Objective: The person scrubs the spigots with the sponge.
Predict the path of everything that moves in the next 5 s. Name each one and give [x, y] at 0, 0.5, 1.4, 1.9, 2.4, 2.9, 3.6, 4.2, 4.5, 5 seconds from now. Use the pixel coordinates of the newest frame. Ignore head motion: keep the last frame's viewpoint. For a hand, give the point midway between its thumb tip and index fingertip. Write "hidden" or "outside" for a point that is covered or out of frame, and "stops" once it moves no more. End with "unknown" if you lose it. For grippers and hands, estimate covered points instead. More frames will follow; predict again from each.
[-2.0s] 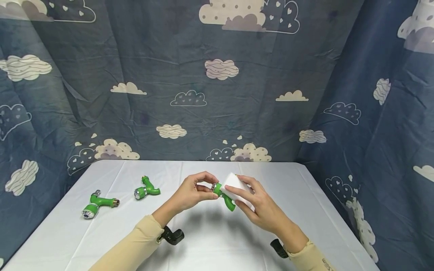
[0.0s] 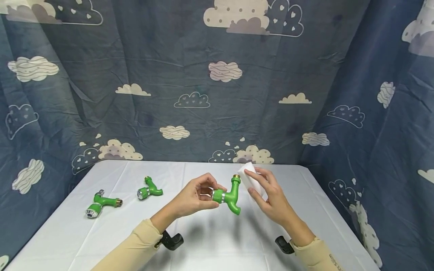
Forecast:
green spigot: [230, 197] [229, 195] [225, 198] [224, 197] [225, 189] [224, 196] [220, 181] [220, 192] [219, 192] [221, 184]
white sponge: [250, 178] [248, 177] [240, 175] [250, 170] [236, 176] [234, 175] [245, 169] [228, 176] [227, 176] [240, 171]
left hand: [224, 197] [230, 197] [227, 198] [224, 198] [226, 188] [230, 194] [220, 183] [226, 182] [224, 184] [222, 186]
right hand: [254, 180] [251, 181] [243, 185] [253, 175] [244, 181] [242, 183] [249, 175] [232, 188] [232, 187] [242, 180]

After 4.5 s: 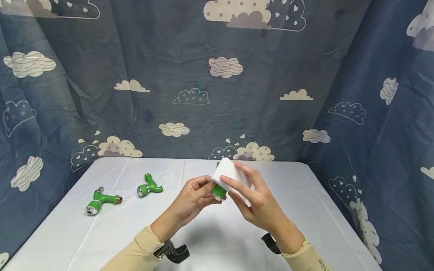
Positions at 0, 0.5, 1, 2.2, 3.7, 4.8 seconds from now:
green spigot: [220, 190] [221, 182] [218, 184] [217, 187] [213, 180] [166, 194]
white sponge: [228, 174] [240, 169] [249, 168] [237, 178] [242, 172] [250, 174]
left hand: [225, 182] [222, 184] [221, 185] [220, 190] [213, 182] [172, 196]
right hand: [233, 186] [243, 178] [252, 175] [241, 188] [245, 181] [254, 180]

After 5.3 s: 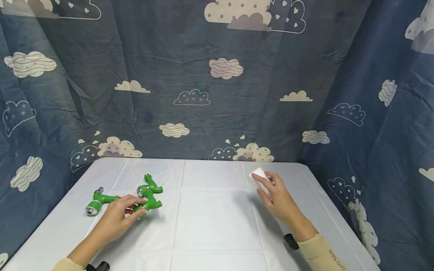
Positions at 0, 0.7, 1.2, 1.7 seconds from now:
green spigot: [150, 203] [133, 216] stops
white sponge: [260, 178] [270, 183] [275, 187] [280, 194]
left hand: [155, 206] [139, 218] [136, 222] [138, 223]
right hand: [261, 182] [272, 186] [276, 190] [281, 195]

